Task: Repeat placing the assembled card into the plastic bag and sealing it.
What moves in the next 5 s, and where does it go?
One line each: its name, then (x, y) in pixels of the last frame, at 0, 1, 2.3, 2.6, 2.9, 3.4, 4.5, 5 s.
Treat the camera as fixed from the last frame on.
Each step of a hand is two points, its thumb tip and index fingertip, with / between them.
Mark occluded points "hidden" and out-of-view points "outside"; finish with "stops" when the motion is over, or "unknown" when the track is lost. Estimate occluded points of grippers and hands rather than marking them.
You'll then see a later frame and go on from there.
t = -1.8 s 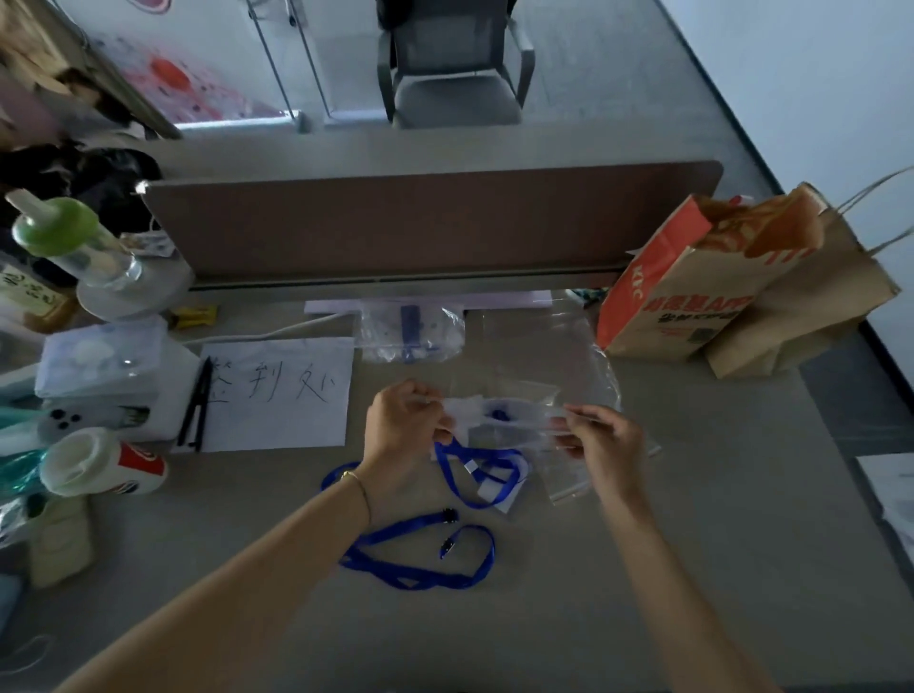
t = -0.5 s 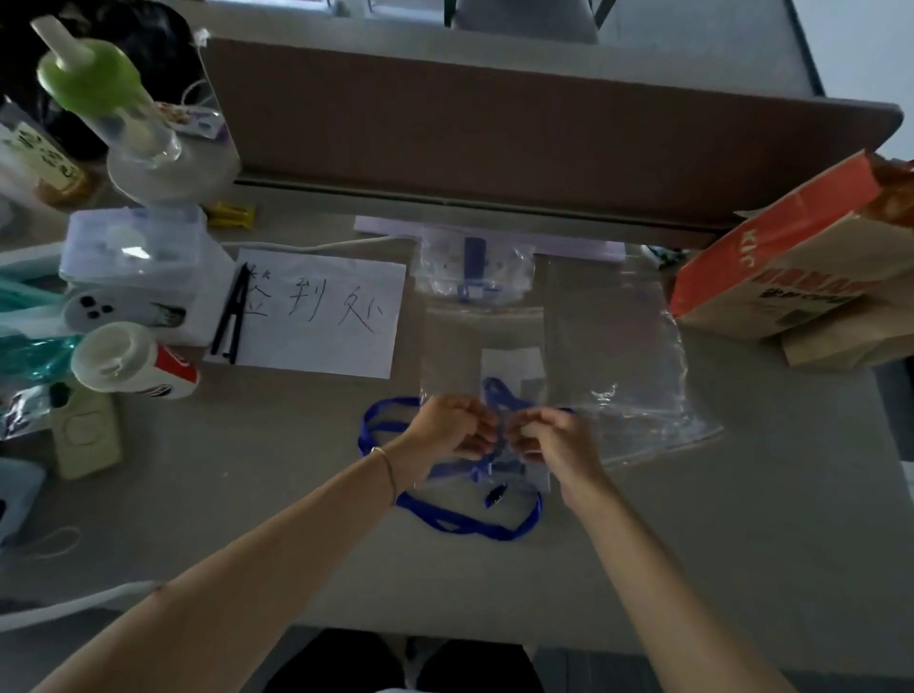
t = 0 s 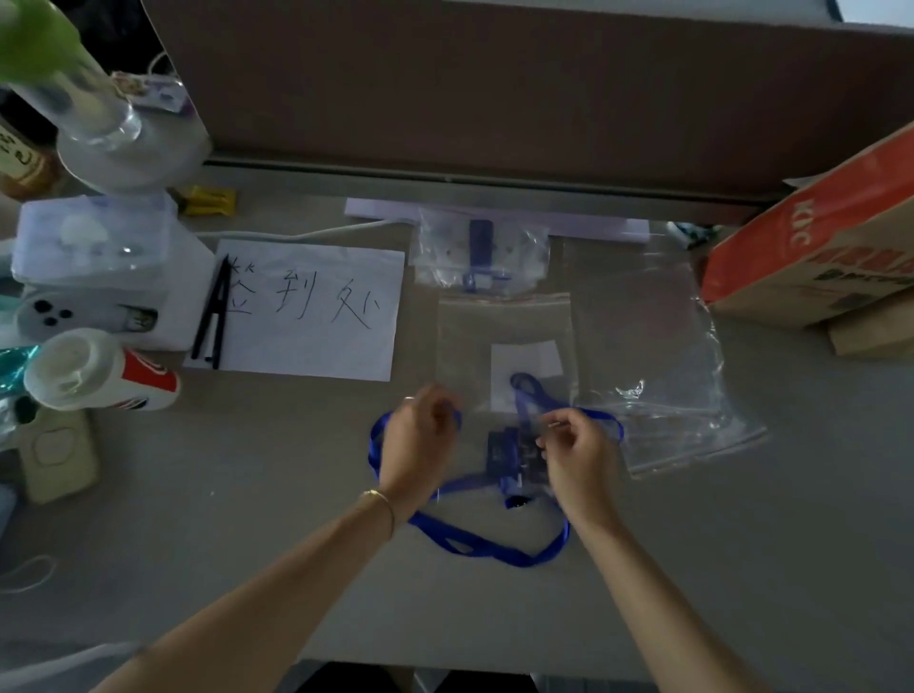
clear zip bag with dark badge inside: (504, 403) (499, 401) (498, 419) (497, 439) (504, 453) (504, 449) (492, 430) (493, 424)
left hand: (442, 414)/(460, 418) (482, 349)/(491, 323) (467, 344)/(477, 321) (469, 368)/(489, 341) (450, 381)/(476, 356) (457, 393)/(476, 397) (406, 367)/(417, 371) (431, 380)/(443, 326)
right hand: (551, 431)/(540, 423) (500, 361)/(520, 321) (488, 360)/(476, 342) (494, 375)/(485, 383) (513, 384)/(512, 396) (495, 393)/(496, 399) (569, 366)/(573, 367) (555, 354)/(555, 360)

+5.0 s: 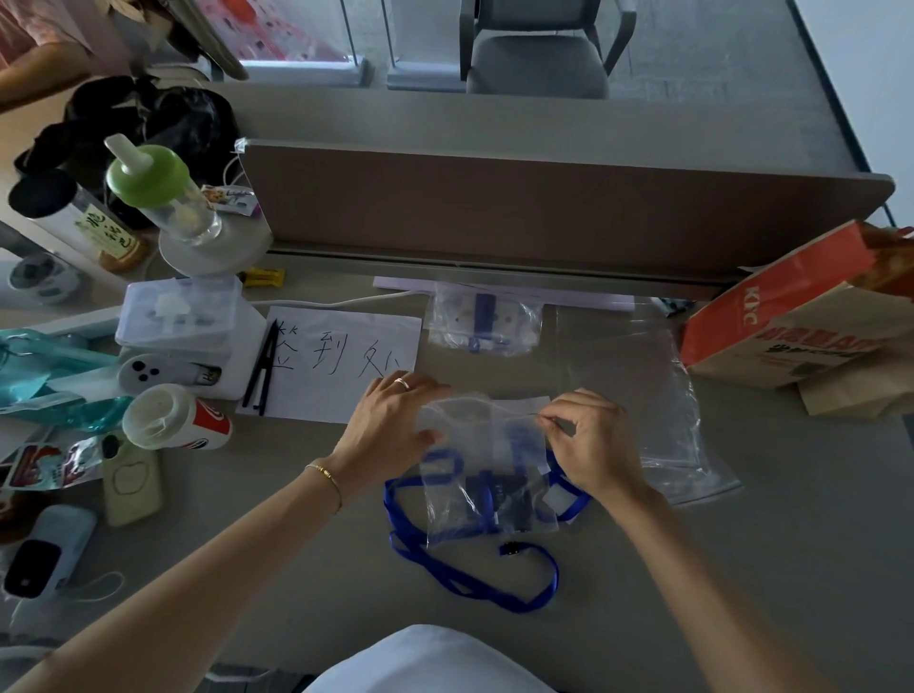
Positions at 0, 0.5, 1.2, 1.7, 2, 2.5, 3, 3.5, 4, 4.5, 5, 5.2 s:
clear zip bag with dark badge inside: (487, 472) (492, 488) (497, 489) (497, 487) (500, 486) (502, 477) (507, 472) (509, 446) (509, 427) (509, 453) (498, 455) (494, 457)
left hand: (438, 433)/(448, 390) (517, 430)/(523, 429) (496, 432)/(499, 438) (490, 429)/(498, 438) (494, 431)/(509, 436) (458, 422)/(475, 429) (445, 409)/(453, 415) (452, 383)/(464, 363) (472, 503)/(507, 461) (482, 485)/(505, 474) (476, 513)/(497, 465) (465, 504)/(485, 461)
right hand: (538, 415)/(538, 419) (529, 416)/(530, 432) (540, 425)/(534, 438) (535, 435)/(533, 443) (526, 432)/(526, 442) (541, 430)/(538, 437) (565, 424)/(567, 430) (574, 396)/(563, 376) (528, 526)/(509, 471) (546, 517)/(528, 502) (547, 545)/(524, 486) (545, 530)/(521, 485)

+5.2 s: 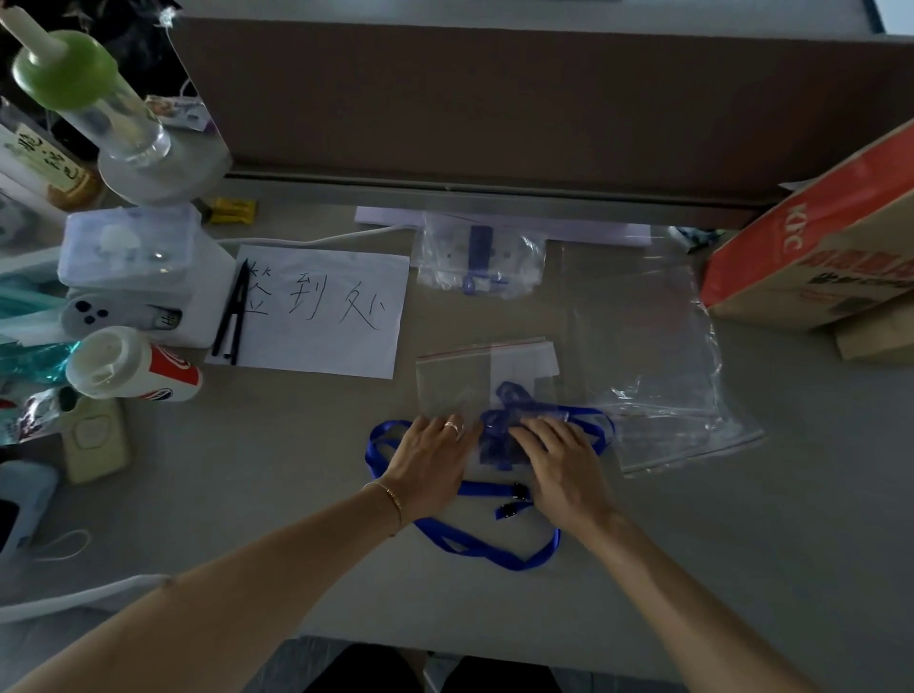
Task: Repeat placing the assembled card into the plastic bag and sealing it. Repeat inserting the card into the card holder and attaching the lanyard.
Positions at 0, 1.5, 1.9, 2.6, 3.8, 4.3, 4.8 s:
clear zip bag with dark badge inside: (490, 407) (466, 434) (467, 387) (477, 259) (479, 230) (483, 243) (483, 243)
clear card holder with white card: (507, 372) (507, 372) (507, 372) (507, 372) (507, 372) (513, 385) (496, 391)
left hand: (457, 458)/(479, 412) (456, 413)/(447, 429) (448, 397)/(444, 378) (422, 261)/(423, 261) (408, 232)/(415, 233) (499, 373)/(545, 353) (475, 399)/(520, 354)
right hand: (545, 485)/(519, 438) (555, 451)/(537, 426) (500, 402)/(488, 382) (533, 277)/(536, 267) (561, 246)/(567, 241) (584, 382)/(576, 381) (577, 447)/(565, 445)

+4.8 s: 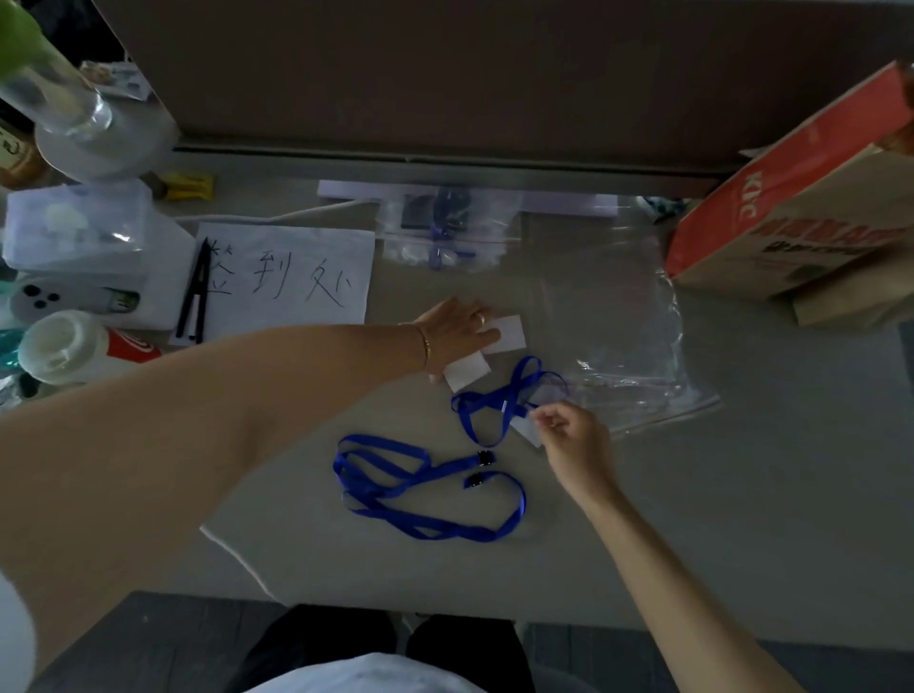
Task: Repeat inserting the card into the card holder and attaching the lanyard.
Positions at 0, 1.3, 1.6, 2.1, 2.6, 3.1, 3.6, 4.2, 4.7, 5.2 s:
clear card holder with white card: (464, 366) (398, 402) (384, 376) (379, 355) (378, 349) (345, 237) (360, 318) (362, 434) (358, 313) (377, 397)
blue lanyard: (446, 530) (455, 446) (407, 428) (394, 421) (385, 420) (348, 345) (372, 374) (374, 362) (358, 364) (349, 404)
left hand: (443, 374)/(487, 329) (354, 422)/(390, 412) (368, 392)/(382, 384) (351, 367)/(352, 362) (353, 350)/(362, 327) (312, 249)/(311, 231) (319, 300)/(334, 271) (338, 391)/(362, 369) (310, 309)/(309, 288) (340, 381)/(362, 359)
right hand: (540, 418)/(528, 416) (464, 369)/(450, 381) (410, 365)/(399, 378) (408, 373)/(381, 393) (405, 392)/(378, 399) (387, 362)/(354, 372) (428, 371)/(422, 408) (443, 321)/(441, 359) (378, 371)/(374, 421) (427, 420)/(409, 435)

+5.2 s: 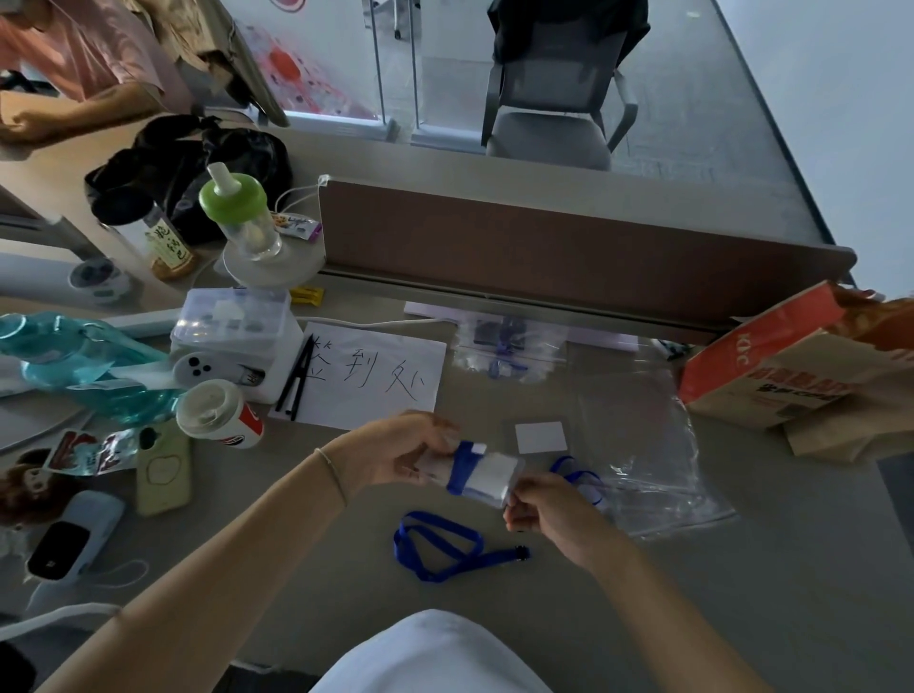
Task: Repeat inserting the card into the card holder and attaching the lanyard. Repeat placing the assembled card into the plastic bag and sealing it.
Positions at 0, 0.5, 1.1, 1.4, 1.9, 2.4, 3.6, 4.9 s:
clear card holder with white card: (471, 470) (481, 527) (500, 499) (553, 500) (718, 522) (718, 547) (687, 523) (618, 473)
blue lanyard: (464, 469) (479, 514) (506, 497) (562, 500) (717, 530) (716, 550) (691, 519) (634, 473)
clear zip bag: (636, 429) (636, 429) (636, 429) (636, 429) (657, 430) (648, 440) (654, 454) (610, 467)
left hand: (452, 452)/(463, 438) (463, 490)/(495, 469) (482, 480)/(485, 460) (538, 477)/(548, 494) (609, 477)/(616, 474) (630, 460)/(631, 471) (652, 502)/(671, 498) (547, 453)/(555, 454)
right hand: (508, 494)/(500, 502) (486, 467)/(514, 493) (506, 519)/(506, 489) (575, 531)/(567, 514) (713, 537)/(713, 547) (714, 555)/(715, 557) (679, 525)/(680, 528) (671, 476)/(660, 467)

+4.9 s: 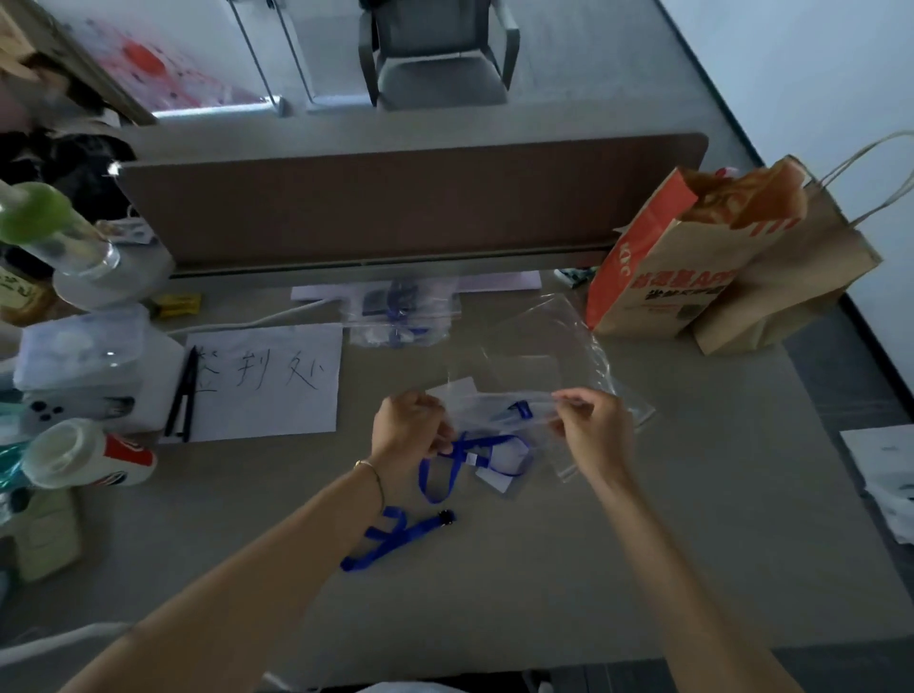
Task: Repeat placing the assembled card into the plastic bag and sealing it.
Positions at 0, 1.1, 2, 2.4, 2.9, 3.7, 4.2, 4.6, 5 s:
clear card holder with white card: (503, 416) (440, 485) (450, 463) (448, 464) (449, 510) (453, 504) (451, 493) stops
blue lanyard: (518, 412) (443, 486) (450, 484) (449, 483) (463, 522) (465, 505) (460, 493) stops
clear zip bag: (500, 412) (438, 424) (457, 405) (457, 402) (452, 433) (450, 439) (449, 437) stops
left hand: (434, 412)/(442, 412) (382, 348)/(390, 329) (460, 472)/(450, 427) (438, 436)/(451, 412) (444, 451)/(453, 426) (403, 368)/(409, 367) (407, 374)/(412, 346) (403, 378)/(408, 348) (410, 376)/(415, 377)
right hand: (561, 405)/(547, 399) (517, 365)/(525, 337) (466, 452)/(467, 428) (464, 436)/(468, 412) (448, 455)/(460, 418) (450, 420)/(463, 380) (426, 378)/(422, 357) (422, 378)/(415, 378) (425, 378)/(423, 381)

